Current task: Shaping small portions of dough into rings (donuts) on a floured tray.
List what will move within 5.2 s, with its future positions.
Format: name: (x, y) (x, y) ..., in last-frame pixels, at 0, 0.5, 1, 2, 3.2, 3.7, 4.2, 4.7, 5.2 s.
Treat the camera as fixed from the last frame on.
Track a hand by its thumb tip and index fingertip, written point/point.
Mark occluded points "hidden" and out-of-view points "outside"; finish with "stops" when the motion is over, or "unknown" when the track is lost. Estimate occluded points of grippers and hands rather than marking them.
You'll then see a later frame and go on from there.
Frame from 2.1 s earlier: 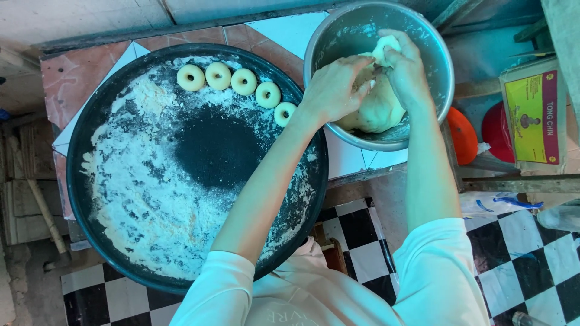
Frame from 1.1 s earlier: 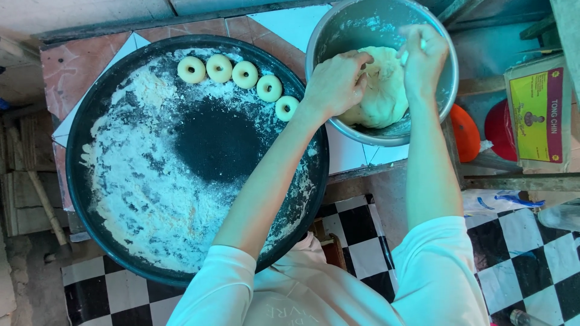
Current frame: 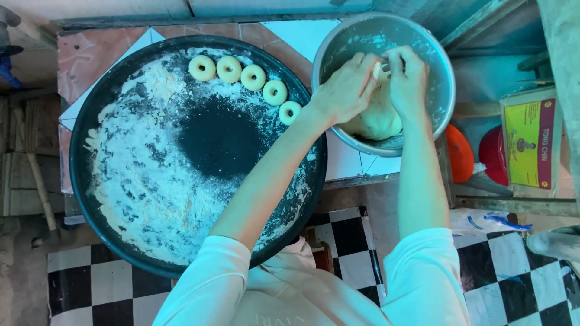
small dough piece: (376, 71) (367, 73) (273, 108) hidden hidden hidden hidden hidden (169, 199)
left hand: (380, 81)/(378, 69) (375, 76)/(362, 85) (280, 92)/(267, 49) (188, 220)/(221, 127) (196, 313)/(173, 134) (176, 275)/(192, 134) (219, 261)/(220, 144) (222, 211)/(247, 181) (143, 171)/(178, 213)
right hand: (392, 56)/(380, 55) (386, 77)/(373, 68) (324, 86)/(314, 71) (266, 140)/(257, 109) (225, 218)/(235, 116) (199, 228)/(193, 159) (254, 162)/(243, 119) (251, 196)/(246, 161) (237, 201)/(226, 193)

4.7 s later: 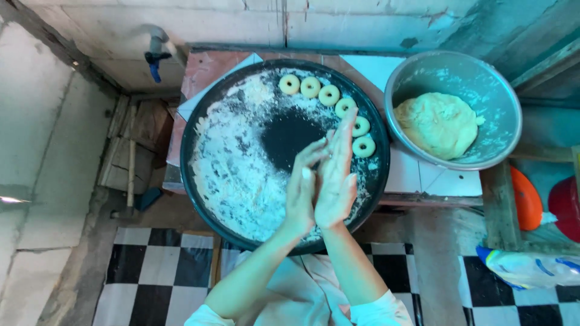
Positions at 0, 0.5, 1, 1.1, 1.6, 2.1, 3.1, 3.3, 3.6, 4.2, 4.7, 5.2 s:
small dough piece: hidden (264, 163) (285, 170) (291, 168) (326, 175) (299, 176) (312, 161) (332, 157) (334, 158) hidden hidden (315, 184)
left hand: (310, 172)/(330, 154) (250, 138)/(269, 175) (230, 156)/(277, 118) (221, 154)/(271, 116) (262, 152)/(286, 139) (295, 166)/(298, 144) (283, 192)/(308, 140) (307, 186)/(308, 147) (309, 177)/(317, 164) (284, 156)/(291, 134) (315, 180)/(322, 132) (321, 184)/(329, 160)
right hand: (337, 160)/(336, 134) (321, 168)/(314, 159) (281, 175)/(286, 145) (287, 169)/(286, 148) (344, 149)/(323, 185) (310, 167)/(308, 138) (303, 160)/(313, 135) (344, 151)/(330, 148) (352, 146)/(335, 148) (293, 191)/(295, 148) (323, 164)/(341, 121) (361, 139)/(361, 126)

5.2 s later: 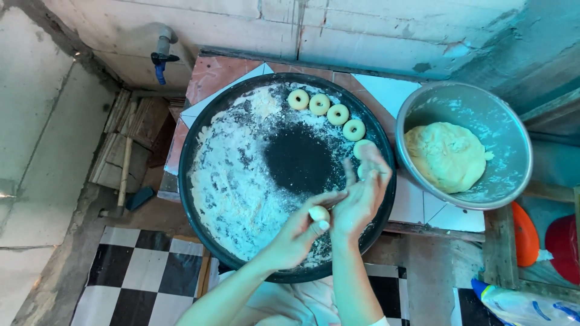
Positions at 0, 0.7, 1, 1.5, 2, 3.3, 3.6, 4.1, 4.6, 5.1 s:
small dough piece: (319, 215) (306, 200) (314, 188) (335, 182) (318, 202) hidden hidden (286, 195) (287, 192) (310, 195)
left hand: (326, 215)/(337, 190) (310, 193)/(320, 184) (271, 191)/(315, 171) (276, 202)/(296, 166) (285, 193)/(297, 181) (289, 195)/(304, 131) (310, 215)/(323, 176) (286, 182)/(300, 190) (292, 184)/(289, 166) (296, 205)/(310, 166)
right hand: (372, 173)/(373, 158) (327, 189)/(317, 177) (304, 195)/(318, 165) (342, 180)/(338, 166) (329, 179)/(318, 189) (327, 192)/(341, 145) (351, 174)/(361, 138) (316, 184)/(306, 178) (322, 188)/(315, 167) (302, 198)/(308, 173)

